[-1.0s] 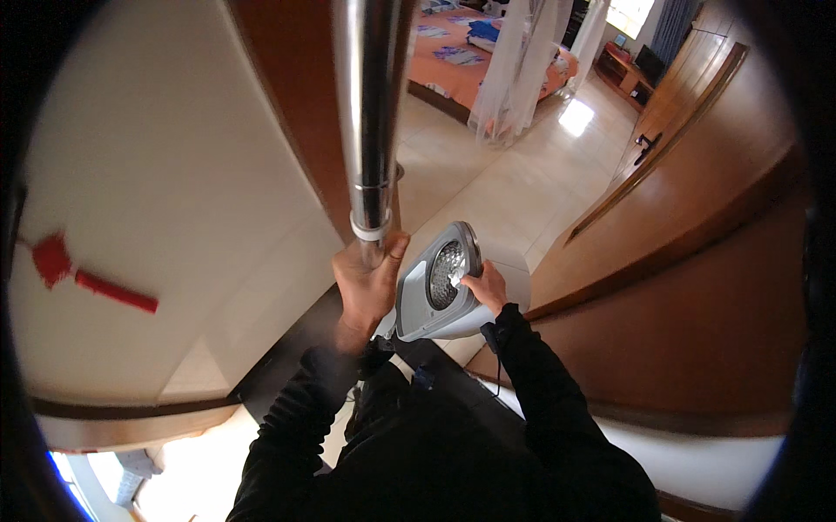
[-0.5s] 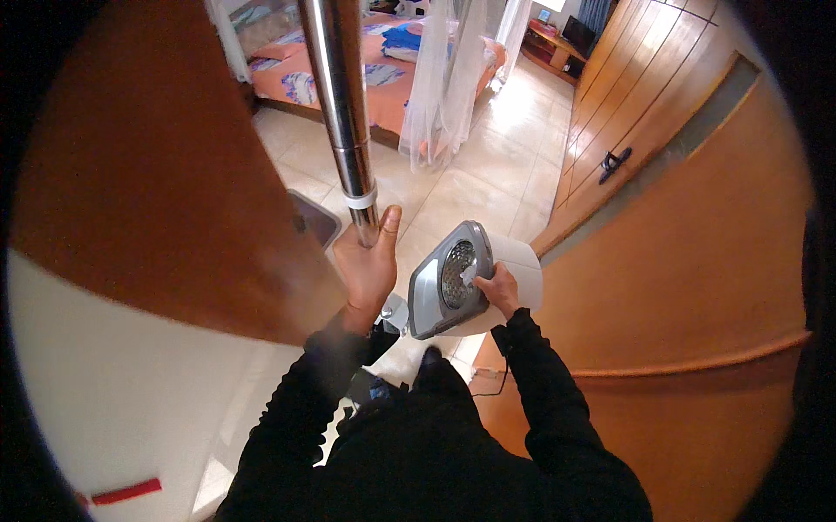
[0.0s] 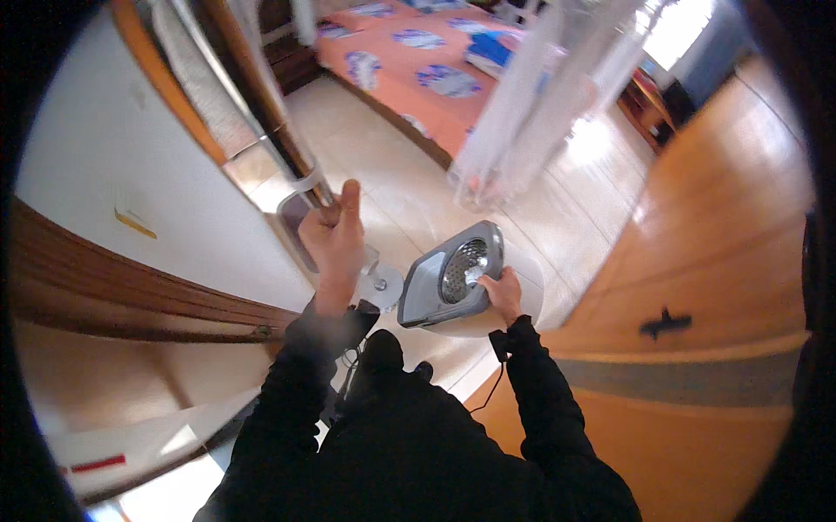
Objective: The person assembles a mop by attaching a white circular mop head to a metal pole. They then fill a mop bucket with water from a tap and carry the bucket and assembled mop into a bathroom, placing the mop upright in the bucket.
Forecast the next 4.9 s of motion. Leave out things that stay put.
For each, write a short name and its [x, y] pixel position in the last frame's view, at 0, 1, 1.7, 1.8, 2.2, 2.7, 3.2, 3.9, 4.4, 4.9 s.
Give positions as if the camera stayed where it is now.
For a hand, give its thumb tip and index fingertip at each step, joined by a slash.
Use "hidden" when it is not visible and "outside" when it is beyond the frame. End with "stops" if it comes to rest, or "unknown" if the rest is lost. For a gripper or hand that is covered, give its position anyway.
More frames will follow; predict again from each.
spin mop with metal pole and round white head: [306, 180] [403, 478] [542, 400] [572, 406] [608, 382] [611, 325] [698, 286] [652, 385] [533, 461] [466, 470]
grey and white mop bucket with metal spinner: [464, 278] [470, 258] [499, 251] [509, 260] [523, 277] [492, 271] [552, 242] [418, 349] [361, 433] [342, 450]
left hand: [350, 187]/[350, 233] [414, 438]/[436, 425] [541, 365]/[551, 361] [572, 375]/[575, 369] [605, 355]/[601, 352] [609, 314]/[602, 307] [690, 283]/[677, 273] [633, 396]/[623, 379] [585, 477]/[570, 461] [515, 508]/[507, 484]
right hand: [481, 280]/[496, 279] [468, 238]/[474, 222] [469, 247]/[458, 229] [478, 257]/[465, 240] [485, 276]/[467, 270] [455, 287]/[432, 288] [509, 247]/[484, 238] [378, 336]/[362, 323] [341, 409]/[330, 398] [317, 412]/[311, 405]

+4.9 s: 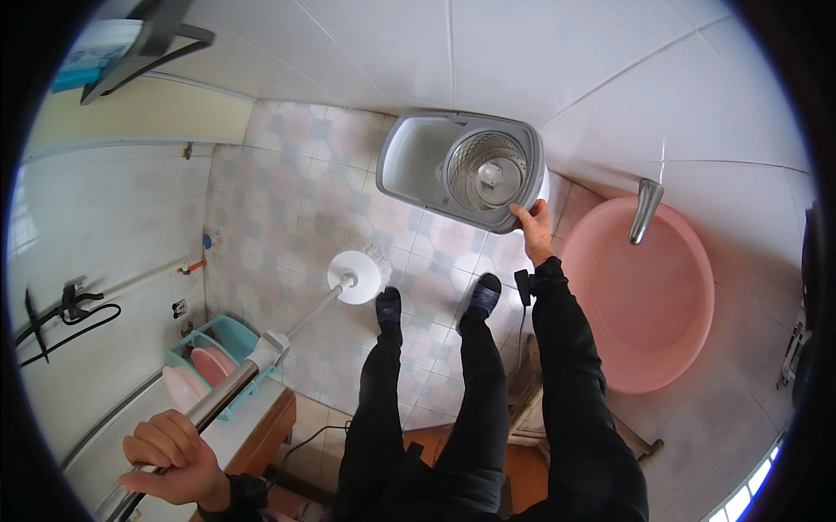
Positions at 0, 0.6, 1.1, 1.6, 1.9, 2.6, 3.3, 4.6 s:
spin mop with metal pole and round white head: [229, 389] [292, 386] hidden hidden hidden hidden hidden hidden
grey and white mop bucket with metal spinner: [461, 171] [513, 188] stops
left hand: [125, 481]/[165, 463] outside/[212, 486] unknown
right hand: [514, 206]/[524, 209] [537, 249]/[551, 242] [634, 411]/[649, 387] unknown

